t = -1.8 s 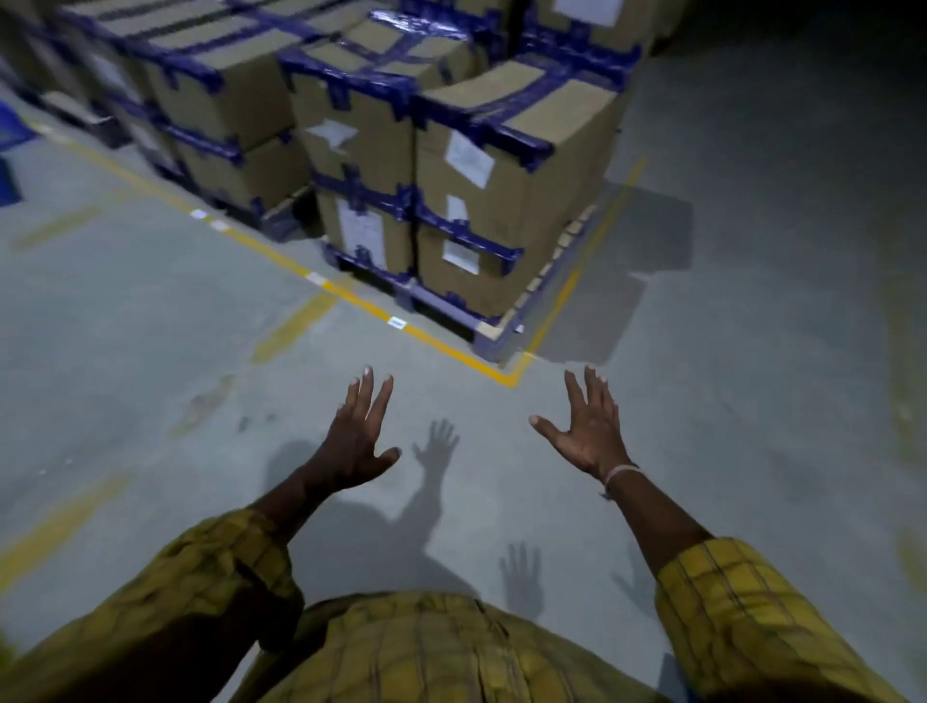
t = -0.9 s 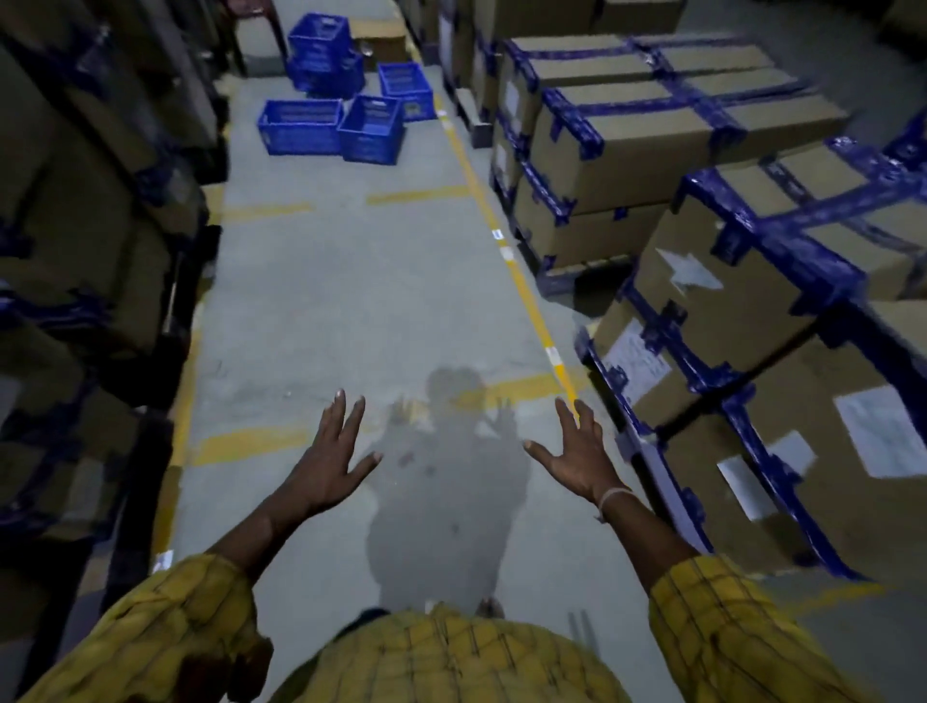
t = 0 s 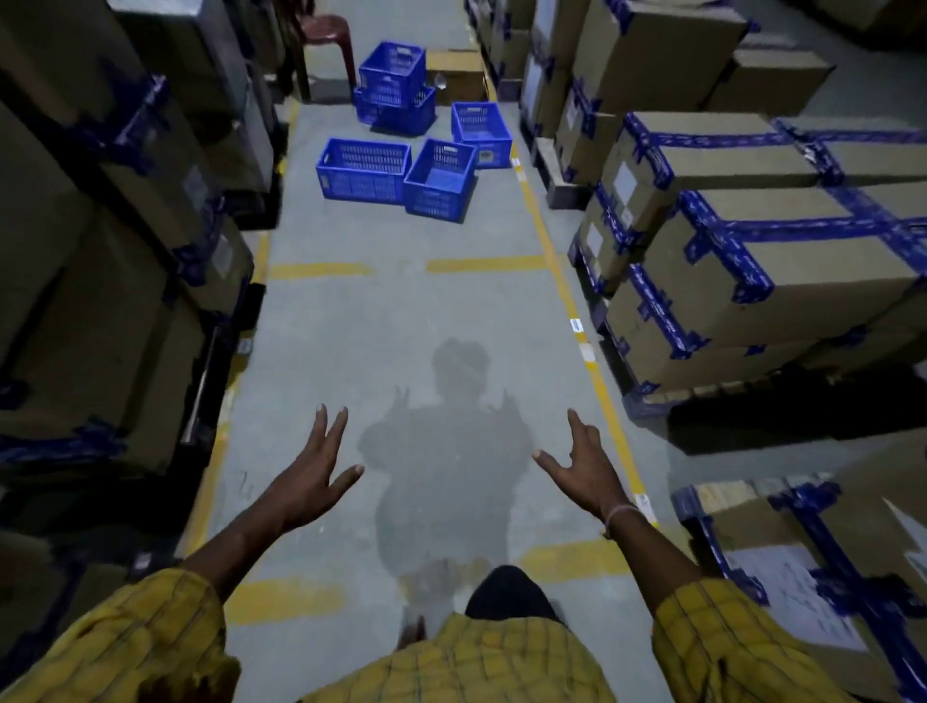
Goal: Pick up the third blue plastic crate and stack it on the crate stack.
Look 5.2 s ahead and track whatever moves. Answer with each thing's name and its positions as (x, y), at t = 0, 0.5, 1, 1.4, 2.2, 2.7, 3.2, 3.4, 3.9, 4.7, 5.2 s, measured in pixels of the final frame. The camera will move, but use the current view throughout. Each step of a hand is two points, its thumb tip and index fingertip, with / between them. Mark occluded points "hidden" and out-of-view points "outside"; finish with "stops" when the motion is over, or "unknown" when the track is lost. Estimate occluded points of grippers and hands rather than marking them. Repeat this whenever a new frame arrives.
blue plastic crate: (364, 170) (364, 170) (364, 170) (364, 170) (364, 170) (364, 170) (364, 170) (364, 170) (368, 169) (352, 110) (361, 60)
left hand: (360, 464)/(341, 405) (389, 280)/(373, 242) (379, 181)/(361, 152) (350, 119)/(339, 96) (327, 61)/(316, 44) (321, 54)/(313, 43) (321, 96)/(319, 91) (328, 126)/(325, 116) (333, 153)/(329, 146) (309, 86)/(308, 78) (311, 28)/(316, 17)
right hand: (535, 450)/(572, 410) (509, 276)/(536, 256) (473, 163)/(492, 149) (435, 102)/(457, 96) (394, 57)/(409, 53) (379, 48)/(395, 44) (370, 90)/(389, 94) (378, 119)/(395, 121) (390, 154)/(404, 152) (391, 96)/(396, 89) (402, 43)/(408, 36)

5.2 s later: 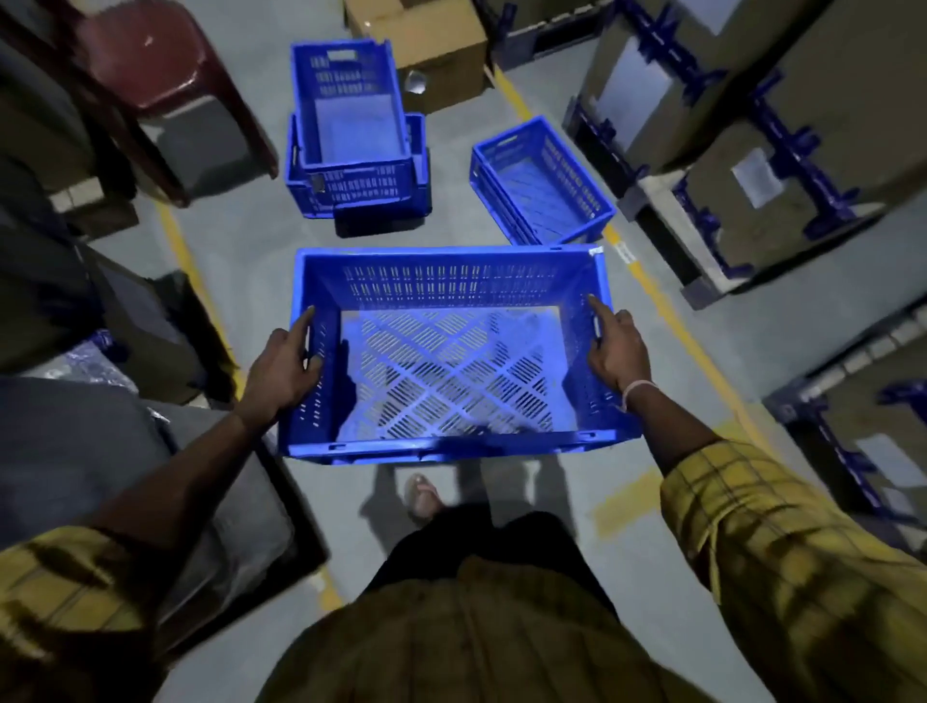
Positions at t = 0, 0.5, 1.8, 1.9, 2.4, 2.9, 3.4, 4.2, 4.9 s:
blue plastic crate: (458, 355) (619, 478) outside outside outside outside outside hidden hidden
left hand: (318, 358)/(308, 308) (499, 413)/(521, 357) outside outside outside outside outside unknown
right hand: (601, 343)/(595, 300) (797, 585)/(820, 534) outside outside outside outside unknown

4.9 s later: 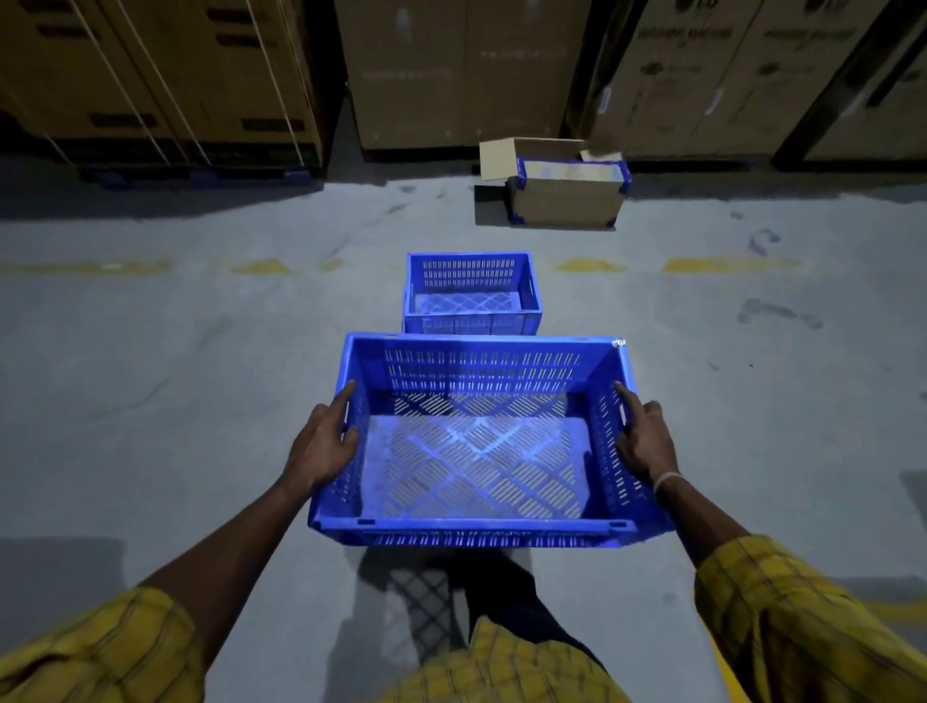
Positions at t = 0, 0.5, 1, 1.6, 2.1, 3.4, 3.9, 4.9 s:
blue plastic crate: (485, 442) (476, 290) (467, 235) (474, 243) (471, 245) (460, 245) (461, 250) (463, 257)
left hand: (355, 429)/(347, 380) (372, 280)/(365, 246) (391, 228)/(381, 212) (408, 235)/(409, 234) (403, 237)/(404, 233) (395, 256)/(391, 232) (401, 262)/(391, 233) (402, 256)/(387, 221)
right hand: (624, 435)/(620, 388) (581, 286)/(585, 247) (546, 233)/(556, 208) (538, 244)/(542, 222) (536, 250)/(541, 223) (520, 258)/(525, 230) (521, 262)/(529, 234) (509, 215)/(523, 191)

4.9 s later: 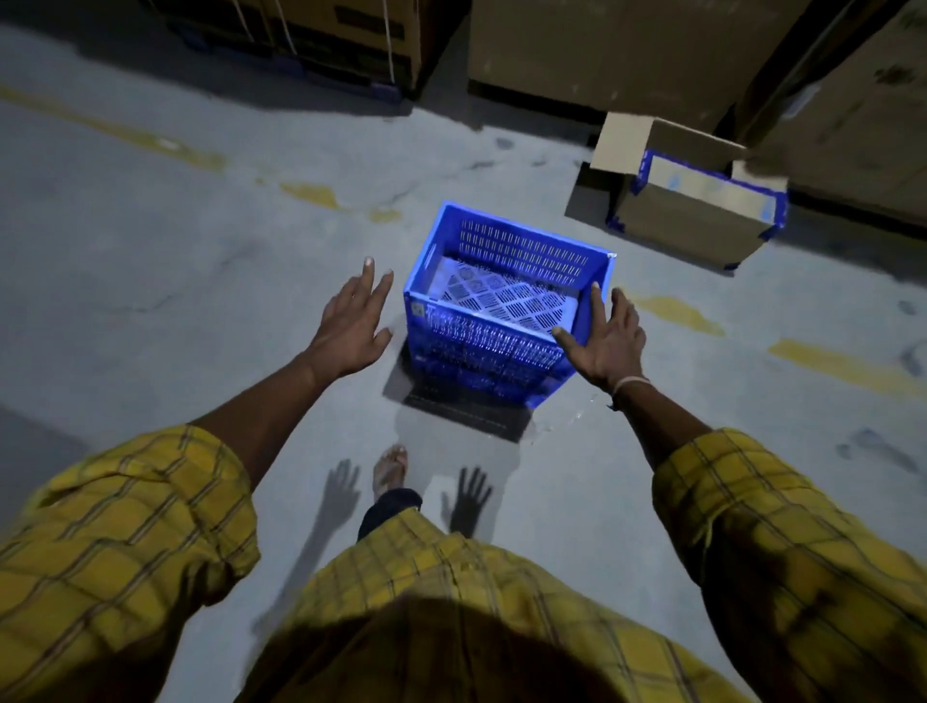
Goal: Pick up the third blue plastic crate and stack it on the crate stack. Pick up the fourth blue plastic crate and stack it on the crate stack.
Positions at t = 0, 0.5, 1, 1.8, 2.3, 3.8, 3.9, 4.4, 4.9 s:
left hand: (389, 334)/(385, 277) (346, 475)/(318, 414) outside outside unknown
right hand: (558, 329)/(597, 288) (509, 424)/(539, 357) (244, 687)/(266, 564) outside unknown

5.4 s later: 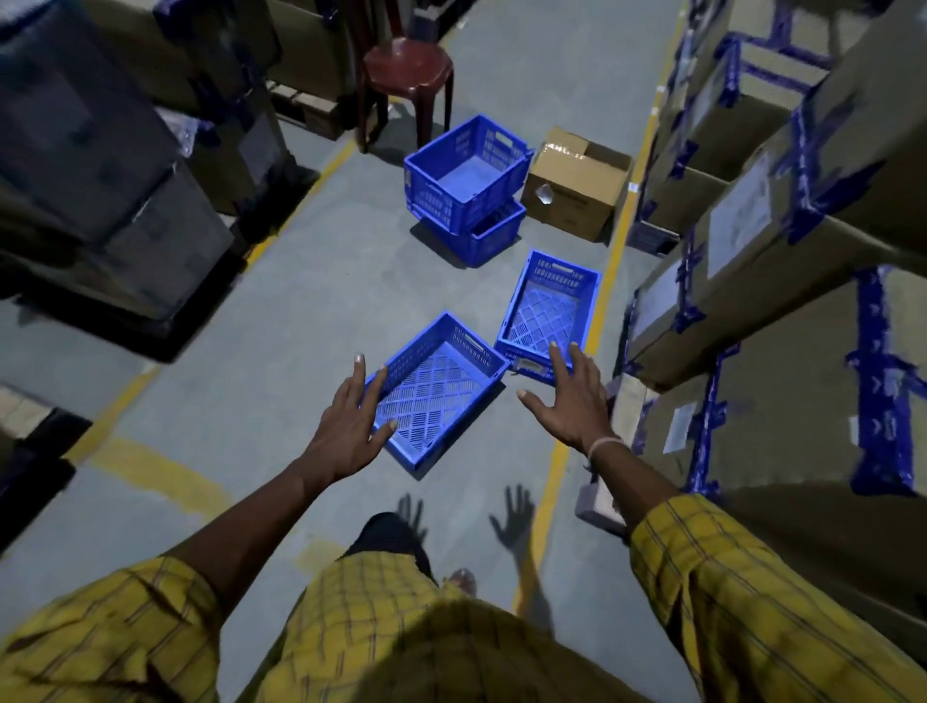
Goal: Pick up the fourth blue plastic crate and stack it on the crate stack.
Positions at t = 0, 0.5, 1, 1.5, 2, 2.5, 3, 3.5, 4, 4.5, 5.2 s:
blue plastic crate: (435, 391) (435, 391) (435, 391) (435, 391) (429, 388) (401, 368) (352, 347) (243, 462) (94, 683) outside outside
left hand: (397, 422)/(382, 369) (403, 358)/(379, 330) (393, 357)/(362, 351) (397, 390)/(368, 389) (393, 416)/(369, 412) (353, 409)/(326, 400) (288, 429)/(246, 410) (188, 676)/(101, 692) outside outside unknown
right hand: (523, 390)/(557, 345) (499, 321)/(514, 284) (466, 311)/(467, 284) (458, 339)/(458, 320) (460, 349)/(460, 331) (446, 315)/(433, 297) (403, 254)/(373, 238) (282, 308)/(215, 296) (56, 482)/outside outside unknown

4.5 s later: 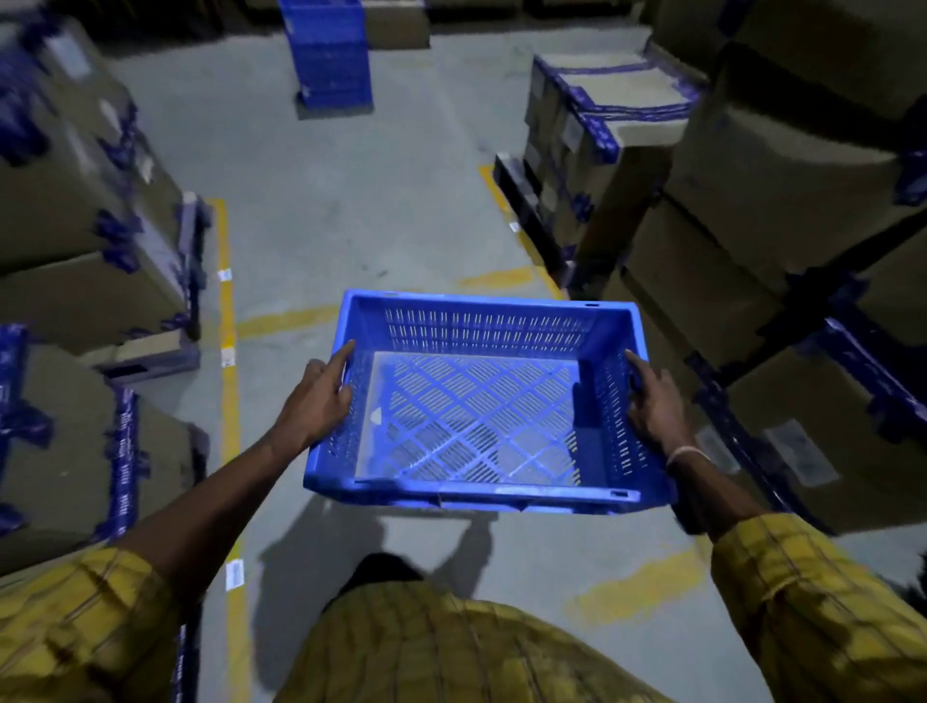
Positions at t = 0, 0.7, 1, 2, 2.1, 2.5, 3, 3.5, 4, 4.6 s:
blue plastic crate: (487, 404) (387, 227) (374, 176) (342, 61) (334, 47) (322, 20) outside outside outside outside
left hand: (346, 386)/(347, 342) (278, 214)/(269, 183) (279, 161)/(269, 133) (269, 49)/(258, 30) (260, 35)/(250, 15) (259, 6)/outside outside outside outside outside
right hand: (639, 399)/(630, 357) (489, 203)/(483, 175) (466, 151)/(458, 129) (394, 35)/(396, 18) (386, 23)/(388, 7) (378, 1)/outside outside outside outside outside

